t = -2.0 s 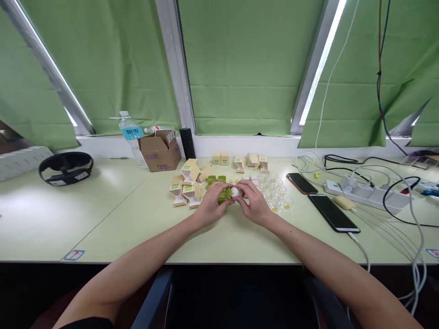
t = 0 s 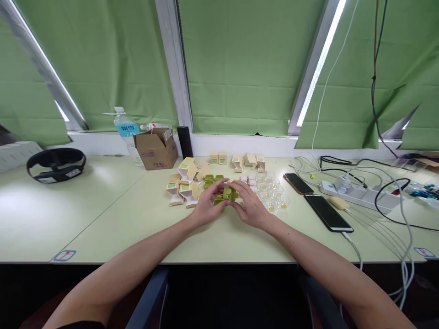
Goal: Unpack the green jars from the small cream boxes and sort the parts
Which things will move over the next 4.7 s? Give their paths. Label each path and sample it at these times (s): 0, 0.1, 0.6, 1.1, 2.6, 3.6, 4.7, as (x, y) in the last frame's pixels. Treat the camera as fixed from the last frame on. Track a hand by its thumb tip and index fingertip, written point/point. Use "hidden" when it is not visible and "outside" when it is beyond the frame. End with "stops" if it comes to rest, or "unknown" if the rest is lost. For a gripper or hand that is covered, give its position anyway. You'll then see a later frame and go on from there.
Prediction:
green jar lid: (228, 193) (229, 193) (234, 191) (231, 193) (228, 198) (206, 189) (205, 205)
left hand: (231, 200)/(228, 180) (231, 200)/(226, 179) (226, 193)/(228, 191) (223, 194)/(226, 198) (233, 205)/(233, 193) (206, 194)/(208, 182) (205, 211)/(205, 201)
right hand: (231, 202)/(226, 185) (232, 200)/(226, 186) (231, 199)/(234, 185) (228, 202)/(231, 188) (235, 196)/(231, 199) (237, 194)/(234, 197) (227, 229)/(233, 233)

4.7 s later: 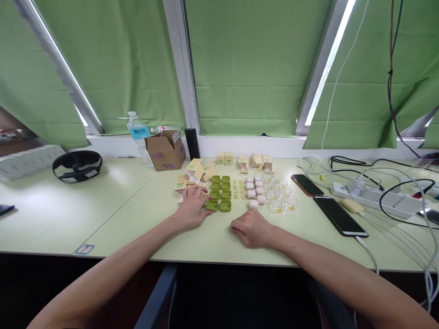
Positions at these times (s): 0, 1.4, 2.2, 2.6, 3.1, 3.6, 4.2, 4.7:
small cream box with green label: (229, 159) (229, 159) (232, 157) (239, 198) (238, 216) (238, 216) (233, 222) (238, 220)
left hand: (211, 211)/(212, 201) (226, 166)/(228, 154) (231, 162)/(232, 150) (237, 206)/(240, 192) (223, 205)/(233, 197) (217, 203)/(225, 204) (221, 206)/(227, 209) (228, 214)/(231, 209)
right hand: (233, 229)/(239, 233) (230, 237)/(233, 238) (230, 230)/(234, 232) (260, 190)/(257, 194) (249, 220)/(258, 219) (253, 216)/(260, 212) (246, 223)/(249, 214) (250, 220)/(249, 211)

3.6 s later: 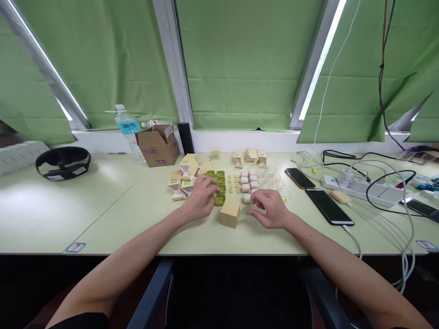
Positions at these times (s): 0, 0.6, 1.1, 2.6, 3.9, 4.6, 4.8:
small cream box with green label: (230, 212) (227, 215) (232, 213) (230, 184) (227, 183) (231, 183) (232, 185)
left hand: (212, 197)/(220, 198) (216, 201)/(222, 203) (223, 209)/(226, 203) (238, 197)/(236, 173) (222, 192)/(228, 182) (220, 191)/(232, 174) (221, 191)/(236, 178)
right hand: (247, 209)/(254, 205) (240, 216)/(244, 207) (244, 213)/(243, 204) (238, 188)/(236, 176) (249, 183)/(236, 185) (247, 188)/(240, 195) (242, 184)/(240, 186)

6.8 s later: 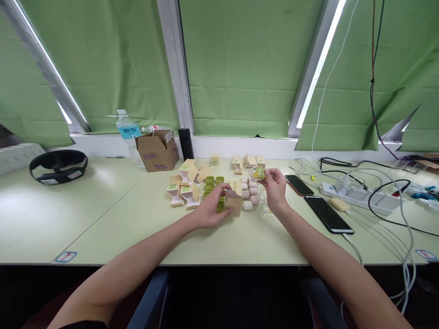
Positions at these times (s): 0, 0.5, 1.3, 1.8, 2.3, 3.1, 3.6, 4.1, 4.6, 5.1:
small cream box with green label: (233, 203) (241, 228) (242, 225) (226, 196) (230, 191) (236, 182) (235, 184) (235, 183) (234, 188) (218, 176)
green jar lid: (259, 173) (248, 181) (241, 199) (235, 212) stops
clear plastic jar base: (254, 175) (245, 184) (239, 204) (235, 219) stops
cream cardboard box liner: hidden hidden hidden hidden hidden hidden hidden (231, 200) (240, 206) (237, 186)
left hand: (231, 210)/(233, 193) (236, 220)/(240, 203) (238, 231)/(240, 229) (220, 183)/(218, 187) (219, 184)/(220, 178) (228, 195)/(225, 179) (228, 201)/(227, 182) (225, 191)/(230, 183) (238, 209)/(232, 184) (227, 186)/(225, 184)
right hand: (264, 168)/(265, 174) (254, 174)/(255, 180) (237, 201)/(237, 203) (236, 197)/(236, 196) (238, 191)/(239, 179) (237, 188)/(239, 180) (242, 183)/(242, 179) (242, 181)/(243, 181) (239, 185)/(245, 179) (236, 191)/(244, 181)

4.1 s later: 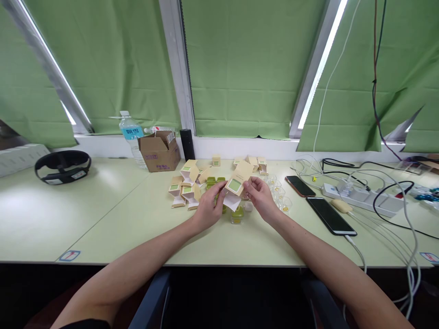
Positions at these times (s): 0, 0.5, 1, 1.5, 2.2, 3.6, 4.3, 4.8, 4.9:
small cream box with green label: (237, 184) (235, 189) (219, 177) (205, 175) stops
green jar lid: (237, 213) (237, 213) (237, 213) (237, 213) (237, 213) (234, 201) (219, 187) (224, 191) (225, 191)
clear plastic jar base: (236, 219) (236, 219) (236, 219) (236, 219) (236, 219) (240, 204) (248, 196) (283, 214) (284, 216)
cream cardboard box liner: (232, 201) (241, 206) (239, 187) (241, 155) (259, 156) stops
left hand: (226, 192)/(231, 184) (239, 209)/(233, 185) (228, 187)/(226, 184) (224, 184)/(221, 180) (230, 200)/(234, 196) (231, 194)/(228, 197) (219, 180)/(214, 185) (225, 185)/(218, 188) (225, 185)/(218, 189)
right hand: (244, 182)/(245, 182) (240, 185)/(246, 180) (237, 192)/(245, 181) (250, 164)/(253, 167) (268, 156)/(270, 156) (230, 210)/(232, 193) (243, 201)/(242, 188) (283, 222)/(275, 210) (287, 223)/(278, 211)

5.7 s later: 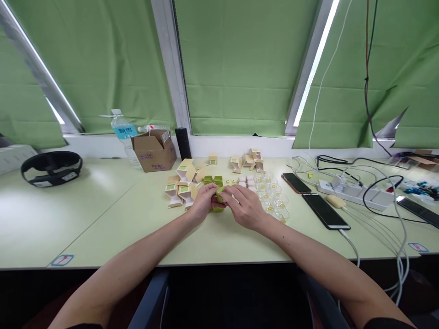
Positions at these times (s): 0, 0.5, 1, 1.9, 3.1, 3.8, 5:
green jar lid: (221, 194) (222, 193) (222, 195) (223, 193) (222, 188) (225, 190) (231, 191)
white cylindrical jar insert: (228, 194) (230, 195) (229, 196) (229, 194) (255, 204) hidden hidden
left hand: (223, 189)/(218, 192) (227, 194)/(230, 186) (225, 195)/(233, 190) (224, 192)/(229, 191) (224, 195)/(224, 183) (227, 197)/(224, 184) (228, 191)/(223, 192)
right hand: (229, 201)/(216, 196) (232, 198)/(224, 192) (230, 198)/(223, 188) (230, 197)/(223, 188) (261, 208)/(255, 204) (237, 188)/(232, 180) (230, 198)/(231, 185)

